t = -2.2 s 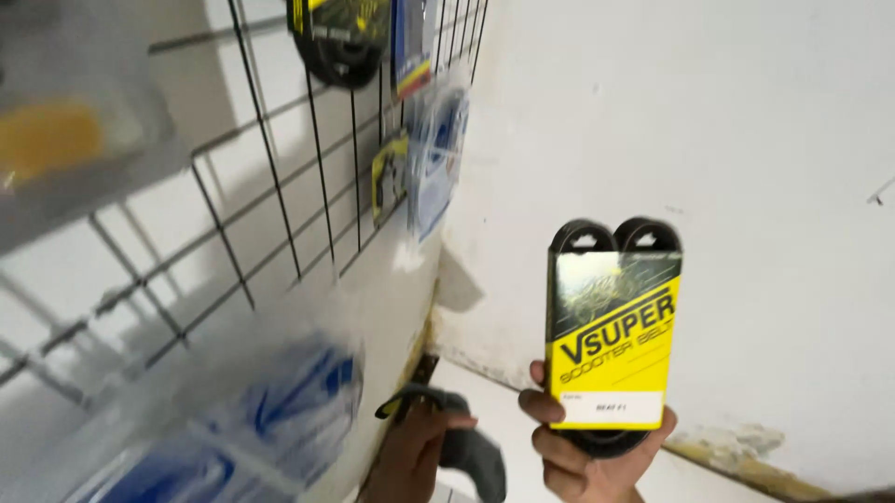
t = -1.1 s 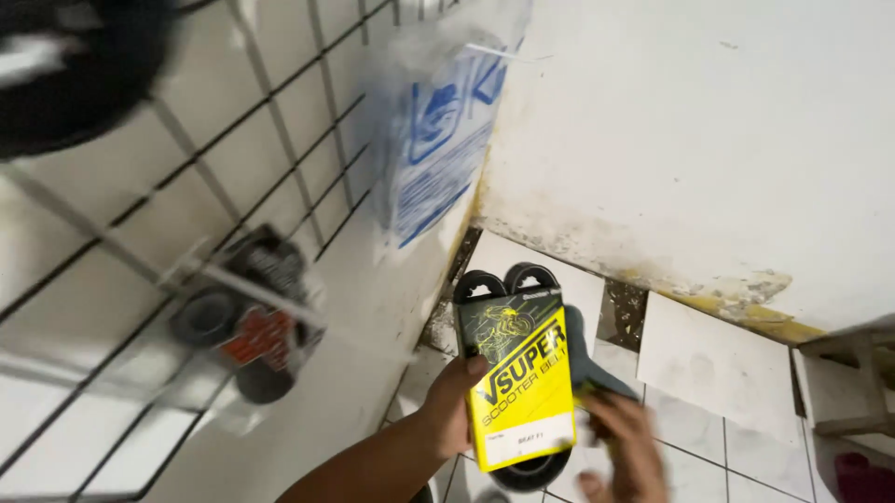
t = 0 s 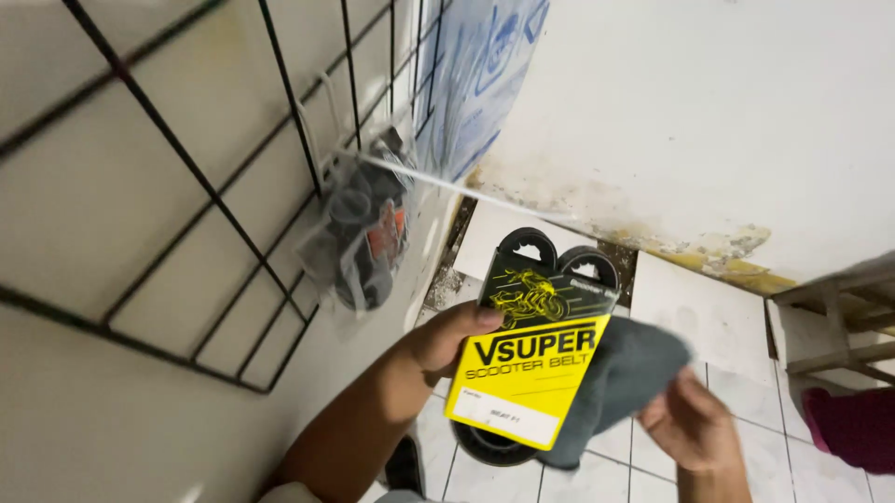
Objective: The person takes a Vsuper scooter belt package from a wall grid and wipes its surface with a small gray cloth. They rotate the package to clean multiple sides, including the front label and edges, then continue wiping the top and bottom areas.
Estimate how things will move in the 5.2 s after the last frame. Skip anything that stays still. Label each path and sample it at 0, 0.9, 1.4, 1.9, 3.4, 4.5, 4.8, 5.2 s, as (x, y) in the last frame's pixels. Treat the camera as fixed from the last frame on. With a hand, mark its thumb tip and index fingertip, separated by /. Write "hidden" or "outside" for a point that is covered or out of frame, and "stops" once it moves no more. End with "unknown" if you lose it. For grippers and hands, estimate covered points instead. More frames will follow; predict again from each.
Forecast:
yellow Vsuper scooter belt package: (533, 349) (497, 351) (522, 410) (505, 391) (508, 429) (507, 402) (554, 411) (531, 406)
gray and yellow cloth: (620, 380) (597, 425) (582, 456) (544, 469) outside outside (543, 488) (524, 499)
left hand: (495, 325)/(533, 328) (413, 284)/(543, 288) (455, 358)/(535, 367) (426, 352)/(507, 347) (429, 395)/(514, 373) (432, 378)/(509, 339) (491, 446)/(570, 391) (461, 391)/(549, 380)

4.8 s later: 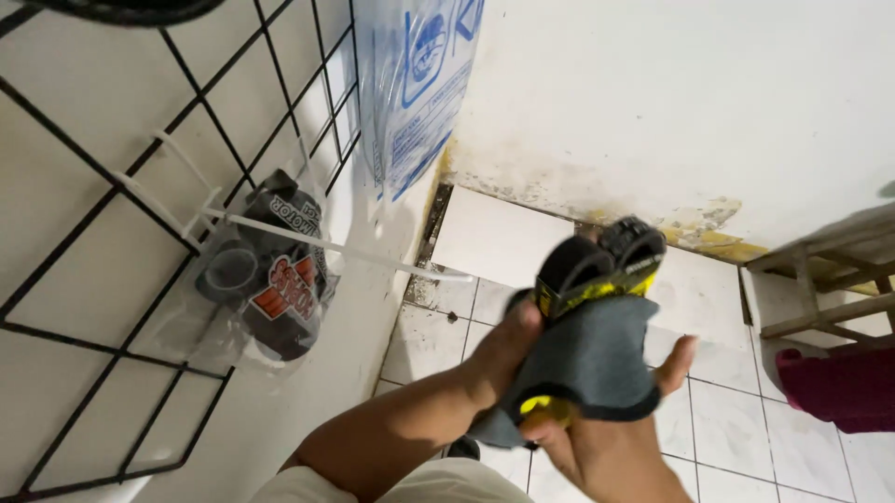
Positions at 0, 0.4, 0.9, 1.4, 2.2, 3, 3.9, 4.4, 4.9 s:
yellow Vsuper scooter belt package: (594, 282) (568, 286) (599, 303) (560, 319) (589, 338) (558, 259) (553, 260) (572, 258) (560, 317)
gray and yellow cloth: (580, 363) (558, 384) (570, 391) (597, 368) (643, 367) (608, 342) (577, 340) (582, 327) (624, 295)
left hand: (539, 313)/(604, 271) (500, 276)/(582, 264) (533, 313)/(606, 314) (506, 327)/(578, 293) (522, 305)/(612, 310) (480, 223)/(560, 214) (477, 241)/(553, 232) (507, 268)/(572, 269) (567, 373)/(590, 315)
right hand: (526, 433)/(548, 354) (505, 453)/(510, 390) (513, 462)/(527, 383) (583, 374)/(611, 307) (617, 405)/(629, 362) (576, 378)/(600, 306) (532, 393)/(536, 353) (526, 388)/(536, 353) (605, 332)/(603, 313)

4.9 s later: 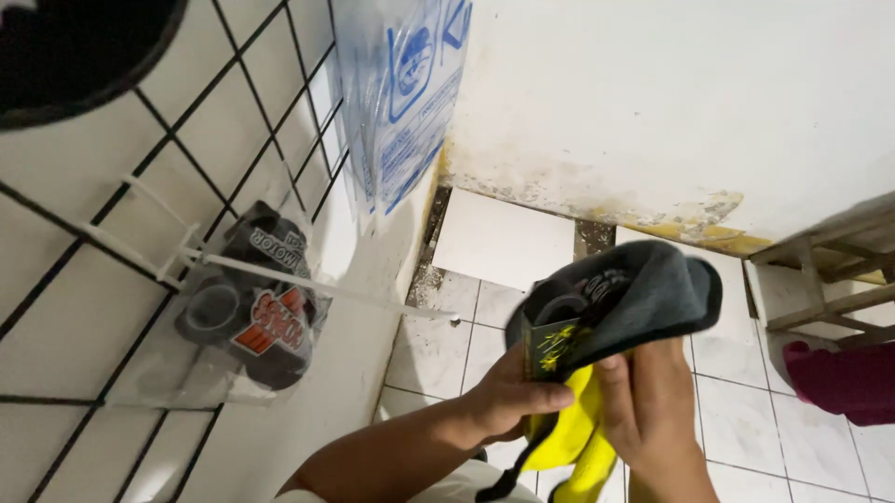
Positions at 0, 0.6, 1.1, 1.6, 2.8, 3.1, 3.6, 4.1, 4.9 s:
yellow Vsuper scooter belt package: (557, 342) (570, 315) (520, 264) (562, 310) (537, 268) (559, 293) (509, 259) (547, 286) (509, 265)
gray and yellow cloth: (622, 319) (622, 351) (579, 382) (632, 336) (576, 382) (619, 341) (569, 363) (599, 374) (579, 382)
left hand: (565, 402)/(588, 340) (552, 328)/(532, 246) (503, 266)/(481, 205) (553, 316)/(540, 237) (524, 275)/(504, 205) (558, 325)/(545, 241) (496, 255)/(484, 201) (536, 294)/(531, 237) (490, 261)/(479, 210)
right hand: (604, 358)/(602, 337) (601, 377)/(597, 354) (565, 422)/(568, 386) (593, 384)/(593, 344) (563, 426)/(564, 383) (587, 392)/(585, 373) (569, 405)/(566, 368) (582, 418)/(576, 388) (593, 421)/(586, 382)

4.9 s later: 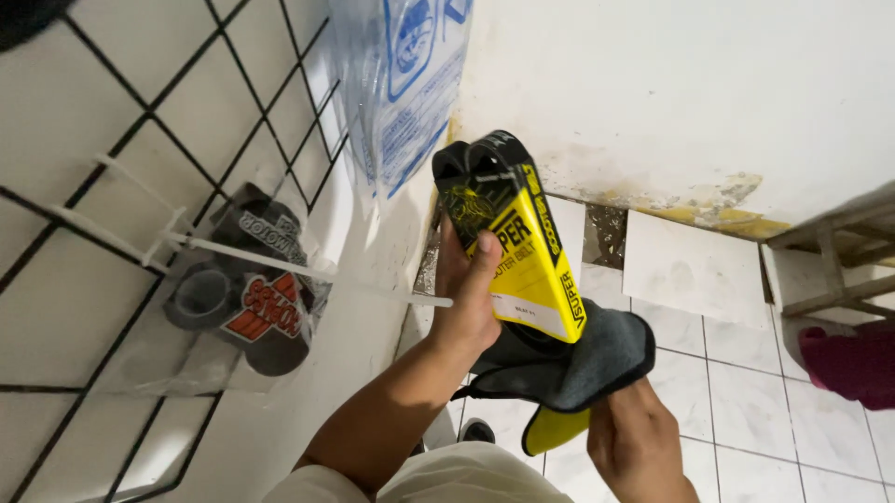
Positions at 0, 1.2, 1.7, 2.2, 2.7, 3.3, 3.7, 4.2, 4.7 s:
yellow Vsuper scooter belt package: (512, 245) (542, 275) (532, 277) (546, 287) (519, 262) (528, 277) (520, 300) (518, 316) (524, 325)
gray and yellow cloth: (585, 363) (603, 351) (604, 344) (609, 337) (664, 336) (571, 371) (601, 356) (612, 344) (616, 345)
left hand: (491, 241)/(481, 189) (507, 301)/(561, 248) (479, 316)/(538, 268) (521, 346)/(552, 280) (453, 268)/(546, 217) (459, 305)/(535, 248) (457, 327)/(537, 255) (460, 345)/(539, 274) (463, 351)/(525, 302)
right hand: (600, 402)/(592, 363) (577, 382)/(564, 378) (568, 396)/(566, 379) (574, 394)/(576, 335) (724, 350)/(713, 308) (570, 420)/(546, 403) (600, 409)/(572, 378) (603, 385)/(578, 360) (608, 401)/(582, 360)

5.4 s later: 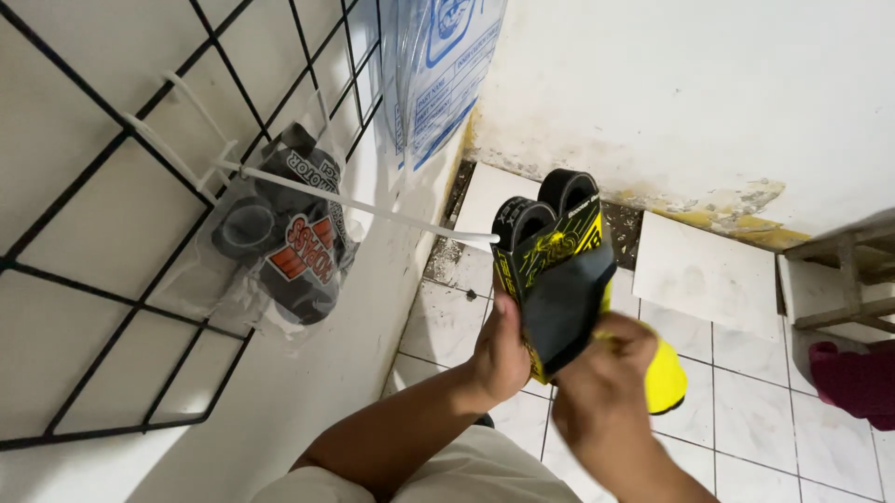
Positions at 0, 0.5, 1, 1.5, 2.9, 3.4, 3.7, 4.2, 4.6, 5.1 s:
yellow Vsuper scooter belt package: (552, 268) (567, 265) (570, 259) (569, 266) (571, 264) (573, 276) (569, 303) (564, 312) (570, 310) (509, 225)
gray and yellow cloth: (576, 310) (577, 297) (586, 284) (595, 286) (597, 299) (611, 295) (655, 272) (676, 271) (689, 251) (615, 299)
left hand: (505, 304)/(542, 258) (533, 299)/(557, 249) (543, 298)/(561, 249) (539, 295)/(569, 250) (542, 300)/(567, 266) (543, 313)/(567, 259) (531, 325)/(565, 266) (497, 315)/(558, 302) (497, 309)/(558, 307) (466, 218)/(525, 161)
right hand: (567, 365)/(547, 345) (577, 353)/(553, 342) (575, 335)/(558, 321) (581, 332)/(558, 308) (589, 345)/(564, 328) (588, 345)/(578, 322) (632, 317)/(611, 288) (650, 324)/(623, 291) (663, 304)/(634, 270) (618, 349)/(587, 314)

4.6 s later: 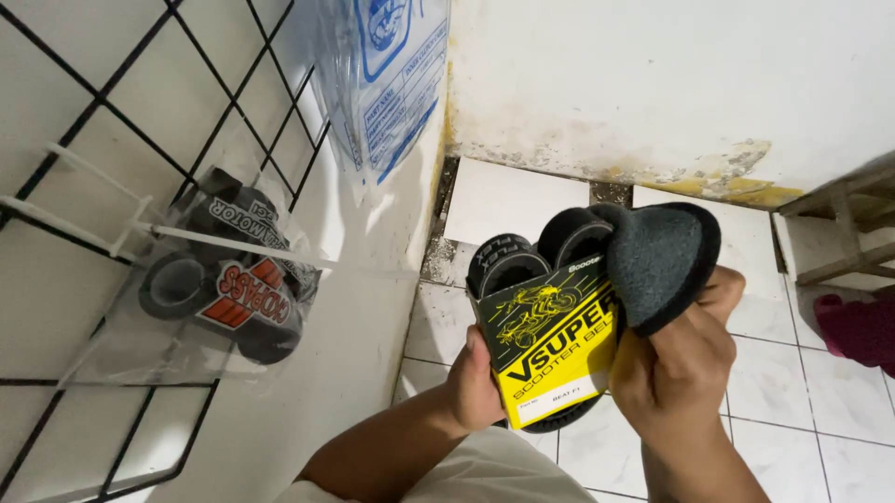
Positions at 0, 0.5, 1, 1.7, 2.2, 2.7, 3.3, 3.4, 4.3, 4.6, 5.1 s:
yellow Vsuper scooter belt package: (548, 328) (470, 256) (464, 258) (481, 255) (476, 258) (460, 251) (491, 271) (486, 263) (553, 315) (546, 317) (559, 327)
gray and yellow cloth: (660, 263) (593, 313) (584, 307) (536, 347) (534, 351) (532, 346) (600, 298) (597, 301) (687, 341) (632, 368) (655, 339)
left hand: (475, 333)/(535, 326) (424, 253)/(479, 187) (411, 295)/(463, 209) (433, 304)/(479, 226) (415, 299)/(483, 216) (428, 293)/(449, 217) (438, 302)/(487, 210) (435, 288)/(482, 203) (565, 383)/(561, 287) (580, 375)/(563, 298) (594, 386)/(588, 330)
right hand: (639, 318)/(605, 287) (601, 363)/(565, 332) (584, 351)/(558, 325) (546, 396)/(517, 382) (549, 395)/(520, 367) (551, 400)/(518, 369) (593, 348)/(568, 315) (604, 354)/(572, 319) (666, 384)/(677, 358) (640, 400)/(623, 366) (632, 378)/(618, 358)

